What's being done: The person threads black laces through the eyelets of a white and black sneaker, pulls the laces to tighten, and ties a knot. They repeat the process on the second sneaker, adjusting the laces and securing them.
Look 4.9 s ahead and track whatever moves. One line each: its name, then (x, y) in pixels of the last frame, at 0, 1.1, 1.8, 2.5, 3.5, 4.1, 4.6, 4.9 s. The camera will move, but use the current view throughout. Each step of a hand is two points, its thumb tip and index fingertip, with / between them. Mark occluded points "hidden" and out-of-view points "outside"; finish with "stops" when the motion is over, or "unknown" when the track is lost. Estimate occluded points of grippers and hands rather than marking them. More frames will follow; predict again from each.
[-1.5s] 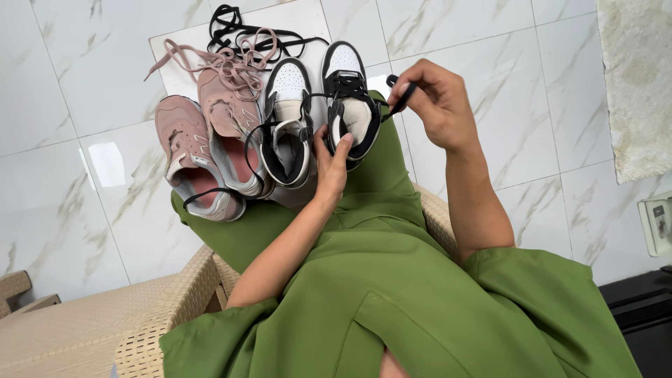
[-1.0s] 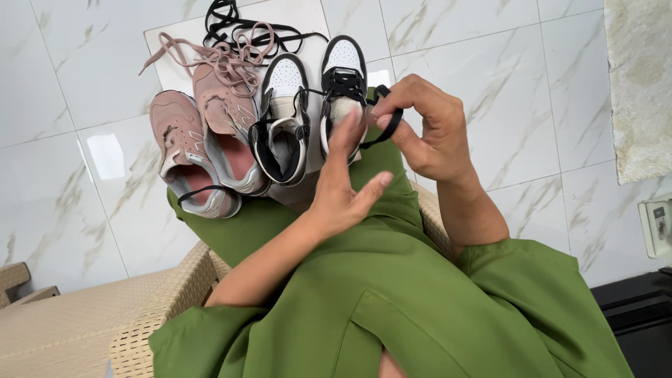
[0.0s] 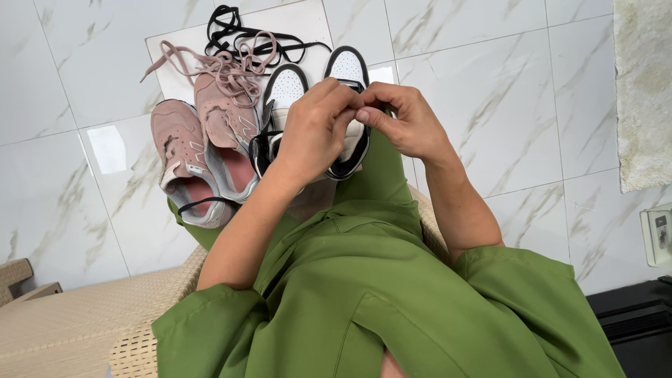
black and white sneaker: (348, 111) (345, 108) (346, 111) (343, 126) (350, 128) (345, 131) stops
black shoelace: (357, 100) (340, 98) (337, 103) (332, 115) (338, 113) (290, 125) (310, 128) (329, 122)
left hand: (353, 110)/(355, 103) (323, 115)/(319, 108) (319, 115)/(324, 104) (318, 118)/(323, 109) (321, 122)/(327, 121) (164, 141)/(169, 136) (238, 152)/(220, 125) (318, 133)/(313, 124)
right hand: (359, 111)/(358, 112) (344, 113)/(346, 108) (344, 115)/(346, 112) (339, 130)/(344, 124) (338, 131)/(344, 126) (346, 133)/(351, 127) (347, 131)/(351, 124) (343, 130)/(346, 123)

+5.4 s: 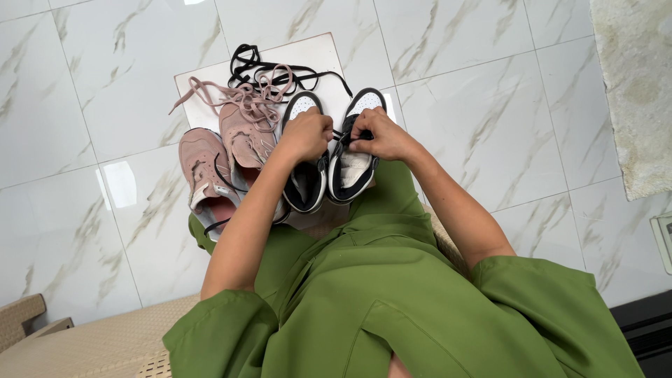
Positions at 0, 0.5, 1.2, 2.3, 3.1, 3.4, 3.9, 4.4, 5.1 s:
black and white sneaker: (355, 145) (351, 146) (350, 149) (364, 107) (360, 108) (358, 112) (359, 109) (354, 115) (364, 115)
black shoelace: (341, 134) (327, 140) (334, 141) (353, 109) (350, 108) (348, 113) (351, 109) (349, 105) (353, 109)
left hand: (326, 136)/(327, 134) (277, 148)/(274, 145) (307, 124)/(309, 130) (325, 139)/(323, 145) (327, 142)/(326, 133) (327, 137)/(329, 131) (351, 182)/(322, 147) (329, 152)/(315, 145) (330, 150)/(322, 150)
right hand: (353, 150)/(357, 140) (361, 152)/(365, 144) (357, 171)/(370, 168) (403, 159)/(411, 157) (401, 160)/(406, 156) (401, 163)/(407, 159) (396, 157)/(401, 153) (373, 164)/(386, 162) (361, 133)/(362, 125)

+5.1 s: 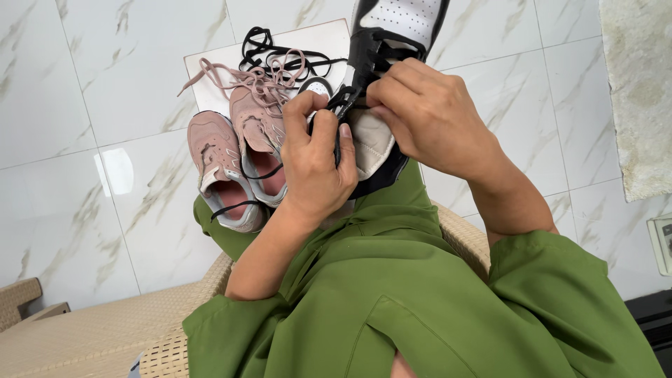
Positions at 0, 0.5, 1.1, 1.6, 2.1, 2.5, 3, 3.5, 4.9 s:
black and white sneaker: (378, 89) (377, 90) (371, 84) (368, 78) (363, 78) (355, 84) (359, 84) (348, 85) (359, 85)
black shoelace: (368, 82) (367, 84) (371, 70) (368, 60) (355, 71) (346, 79) (347, 82) (338, 86) (347, 85)
left hand: (342, 125)/(334, 124) (338, 121)/(333, 115) (334, 114)/(329, 107) (346, 112)/(336, 108) (327, 97)/(329, 86) (324, 97)/(322, 102) (325, 108)/(332, 91) (315, 109)/(318, 119) (328, 124)/(332, 107)
right hand: (374, 108)/(376, 99) (371, 100)/(370, 95) (368, 121)/(367, 86) (405, 121)/(399, 66) (416, 117)/(387, 76) (412, 121)/(381, 85) (418, 122)/(390, 87) (411, 127)/(382, 97) (421, 124)/(397, 89)

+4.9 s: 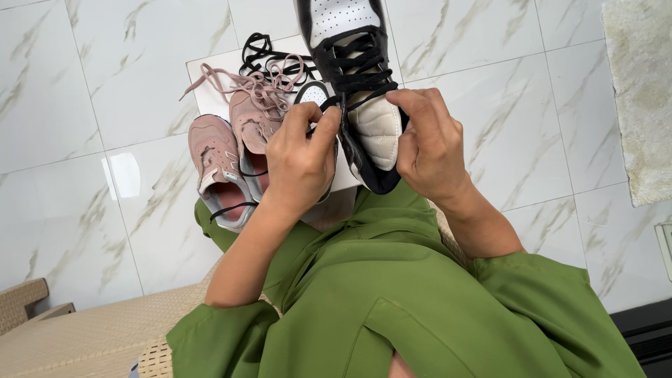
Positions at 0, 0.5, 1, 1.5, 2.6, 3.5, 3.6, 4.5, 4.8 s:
black and white sneaker: (359, 88) (351, 89) (354, 91) (352, 91) (377, 95) (354, 100) (356, 99) (353, 106) (359, 115)
black shoelace: (346, 88) (343, 89) (345, 91) (339, 103) (302, 132) (366, 94) (376, 92) (389, 101) (396, 111)
left hand: (328, 127)/(332, 110) (325, 119)/(316, 114) (332, 115)/(324, 105) (318, 112)/(318, 126) (98, 249)/(117, 250) (367, 108)/(363, 105) (370, 106)/(364, 104) (371, 102)/(372, 104) (376, 107)/(378, 109)
right hand: (421, 127)/(396, 93) (416, 132)/(391, 101) (417, 129)/(392, 102) (420, 128)/(396, 103) (432, 117)/(414, 101) (416, 115)/(397, 98) (418, 114)/(404, 96) (413, 117)/(410, 102) (413, 120)/(408, 105)

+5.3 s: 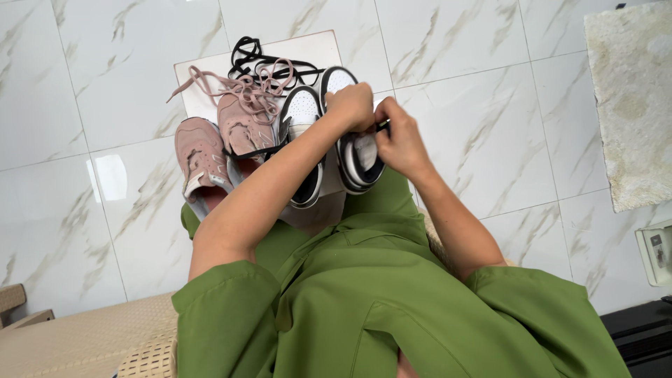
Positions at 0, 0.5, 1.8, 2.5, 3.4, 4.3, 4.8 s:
black and white sneaker: (352, 130) (350, 136) (342, 129) (345, 129) (348, 127) (349, 122) (356, 106)
black shoelace: (375, 124) (371, 128) (391, 120) (360, 121) (375, 129) (375, 117) (360, 95)
left hand: (370, 126)/(364, 117) (370, 125)/(358, 126) (347, 128)/(352, 131) (351, 91)/(358, 90) (346, 135)/(358, 113) (347, 139)/(324, 120) (338, 109)/(330, 110)
right hand: (386, 130)/(381, 117) (377, 136)/(373, 121) (488, 76)/(484, 77) (369, 128)/(369, 134) (386, 123)/(382, 127) (418, 112)/(418, 104) (379, 101)/(371, 105)

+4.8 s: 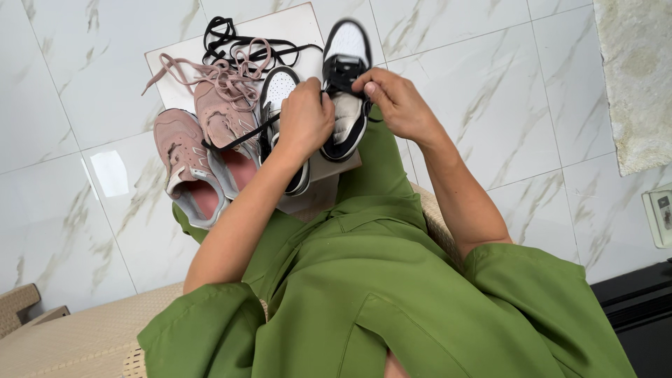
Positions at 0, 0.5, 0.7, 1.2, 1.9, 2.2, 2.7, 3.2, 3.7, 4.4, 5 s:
black and white sneaker: (344, 91) (363, 76) (364, 81) (361, 84) (362, 91) (359, 91) (354, 85) (360, 81) (362, 98) (354, 119) (352, 124)
black shoelace: (346, 80) (364, 58) (356, 63) (336, 77) (335, 82) (334, 81) (327, 80) (336, 81) (347, 89) (344, 115) (340, 117)
left hand: (324, 96)/(317, 98) (320, 81)/(313, 89) (317, 83)/(314, 88) (310, 80)/(308, 92) (320, 85)/(313, 96) (317, 85)/(309, 97) (315, 77)/(306, 89) (339, 77)/(331, 85) (353, 90)/(343, 91) (344, 131)/(339, 116) (339, 134)/(339, 121)
right hand: (367, 85)/(358, 90) (366, 79)/(381, 76) (365, 81)/(366, 73) (344, 90)/(338, 85) (362, 93)/(356, 89) (358, 94)/(354, 89) (337, 78)/(342, 79) (344, 85)/(350, 85) (356, 93)/(358, 88) (355, 118)/(354, 111) (350, 126)/(350, 117)

